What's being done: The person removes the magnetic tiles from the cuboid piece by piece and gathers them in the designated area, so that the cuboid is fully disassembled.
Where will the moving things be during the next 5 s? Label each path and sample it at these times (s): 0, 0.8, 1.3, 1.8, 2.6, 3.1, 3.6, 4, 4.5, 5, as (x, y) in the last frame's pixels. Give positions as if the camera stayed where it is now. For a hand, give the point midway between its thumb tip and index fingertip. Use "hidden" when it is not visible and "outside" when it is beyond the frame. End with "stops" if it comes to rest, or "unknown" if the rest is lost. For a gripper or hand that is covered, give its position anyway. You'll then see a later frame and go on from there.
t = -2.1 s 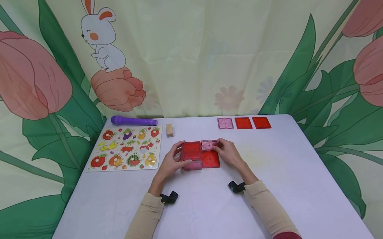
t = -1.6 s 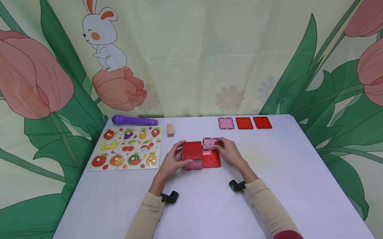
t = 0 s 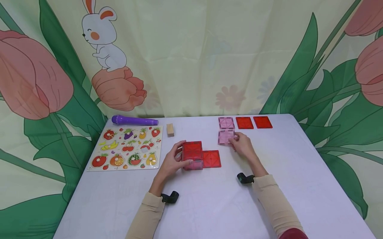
red square magnetic tile: (211, 159) (211, 159) (211, 159) (211, 159) (211, 159) (212, 159) (214, 160) (219, 158) (230, 148) (242, 140)
right hand: (235, 136) (237, 139) (238, 137) (232, 139) (216, 153) (213, 156) (218, 157) (226, 155) (239, 147) (252, 140)

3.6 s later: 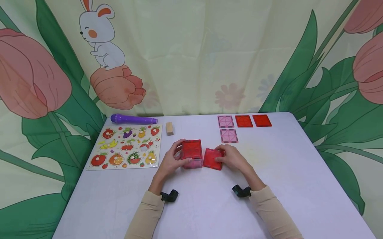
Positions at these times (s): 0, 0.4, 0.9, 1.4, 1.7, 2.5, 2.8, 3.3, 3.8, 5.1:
red square magnetic tile: (213, 159) (218, 156) (229, 146) (241, 138) (248, 136) stops
right hand: (217, 155) (225, 153) (239, 145) (252, 138) (258, 136) (259, 137) (258, 137) (257, 137) (257, 134) (222, 137)

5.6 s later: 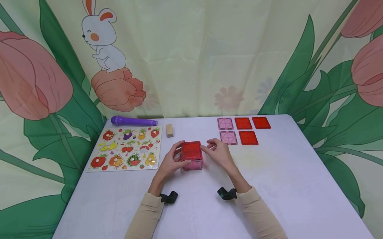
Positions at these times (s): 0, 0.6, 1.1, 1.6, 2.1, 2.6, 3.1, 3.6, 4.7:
red square magnetic tile: (191, 151) (192, 150) (191, 149) (191, 149) (196, 144) (210, 140) (230, 135) (244, 133) (267, 135)
right hand: (206, 145) (200, 151) (198, 147) (199, 147) (205, 145) (218, 141) (238, 136) (254, 134) (279, 134)

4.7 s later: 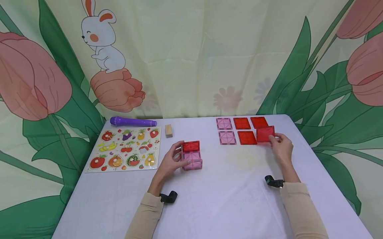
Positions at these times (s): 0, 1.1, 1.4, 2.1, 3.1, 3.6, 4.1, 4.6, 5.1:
right hand: (277, 134) (274, 139) (273, 141) (272, 137) (244, 133) (224, 140) (207, 152) (199, 162) (200, 166)

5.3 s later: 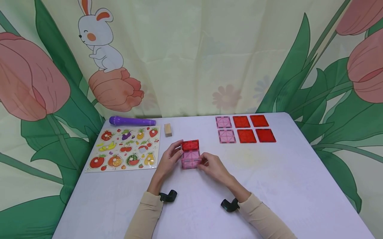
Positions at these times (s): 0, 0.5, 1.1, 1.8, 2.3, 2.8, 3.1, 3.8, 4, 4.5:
pink square magnetic tile: (191, 164) (192, 166) (203, 163) (219, 155) (229, 154) stops
right hand: (199, 165) (200, 169) (210, 166) (227, 156) (238, 151) (238, 153) (238, 154) (235, 147) (230, 145) (213, 143)

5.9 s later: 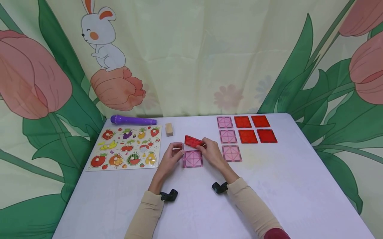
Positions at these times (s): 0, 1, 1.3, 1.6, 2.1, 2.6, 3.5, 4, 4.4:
red square magnetic tile: (193, 142) (211, 139) (221, 140) (231, 141) (248, 144) (255, 151) (252, 153) stops
right hand: (200, 147) (218, 143) (227, 143) (238, 143) (258, 144) (266, 148) (260, 154) (261, 153) (257, 146)

